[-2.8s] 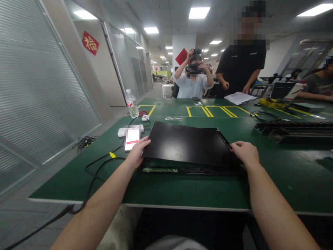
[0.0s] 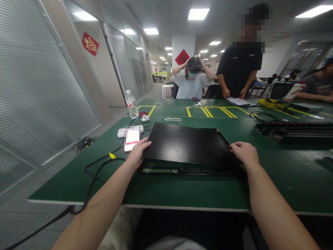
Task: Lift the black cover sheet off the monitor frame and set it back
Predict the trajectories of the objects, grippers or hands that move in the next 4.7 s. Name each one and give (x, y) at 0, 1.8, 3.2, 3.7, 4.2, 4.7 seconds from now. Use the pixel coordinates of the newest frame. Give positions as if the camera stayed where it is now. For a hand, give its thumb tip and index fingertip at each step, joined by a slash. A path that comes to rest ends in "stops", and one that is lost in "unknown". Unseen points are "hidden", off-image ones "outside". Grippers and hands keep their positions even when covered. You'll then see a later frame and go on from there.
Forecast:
left hand: (153, 143)/(153, 137) (153, 145)/(151, 140) (153, 152)/(152, 150) stops

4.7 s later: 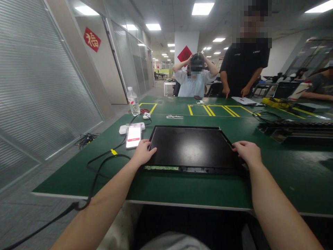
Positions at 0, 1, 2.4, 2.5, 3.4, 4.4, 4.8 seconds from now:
left hand: (155, 148)/(152, 145) (155, 148)/(154, 145) (146, 149)/(152, 141) (145, 149)/(152, 141) (150, 144)/(149, 136) (154, 141)/(152, 136) (155, 138)/(154, 138)

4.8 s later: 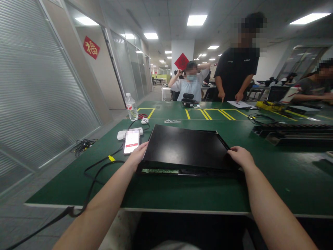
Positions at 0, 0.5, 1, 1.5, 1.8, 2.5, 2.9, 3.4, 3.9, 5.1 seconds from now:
black cover sheet: (186, 146) (186, 146) (186, 146) (185, 146) (185, 146) (184, 145) (185, 143) (184, 140) (198, 137) (207, 134)
left hand: (153, 144)/(152, 143) (152, 143)/(152, 143) (153, 143)/(152, 144) (153, 146)/(153, 142) (150, 147)/(153, 141) (150, 144)/(151, 139) (150, 143)/(152, 137) (146, 141)/(148, 134) (150, 143)/(153, 138) (147, 140)/(153, 141)
right hand: (228, 151)/(229, 151) (228, 151)/(229, 151) (228, 151)/(229, 151) (228, 152)/(228, 150) (228, 151)/(228, 151) (227, 150)/(228, 146) (227, 147)/(225, 147) (230, 144)/(229, 144) (246, 133)/(239, 135) (255, 140)/(247, 136)

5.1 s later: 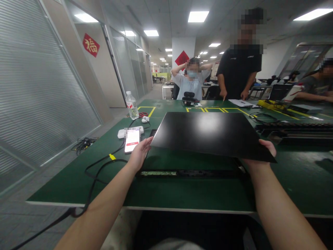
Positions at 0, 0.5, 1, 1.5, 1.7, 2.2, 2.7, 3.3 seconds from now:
black cover sheet: (208, 133) (247, 130) (253, 133) (259, 136) (257, 136) (250, 135) (246, 136) (244, 135)
left hand: (148, 139)/(154, 139) (156, 143)/(158, 142) (157, 146)/(158, 144) (156, 148)/(157, 146) (157, 148)/(157, 146) stops
right hand: (257, 139)/(249, 135) (263, 142)/(265, 140) unknown

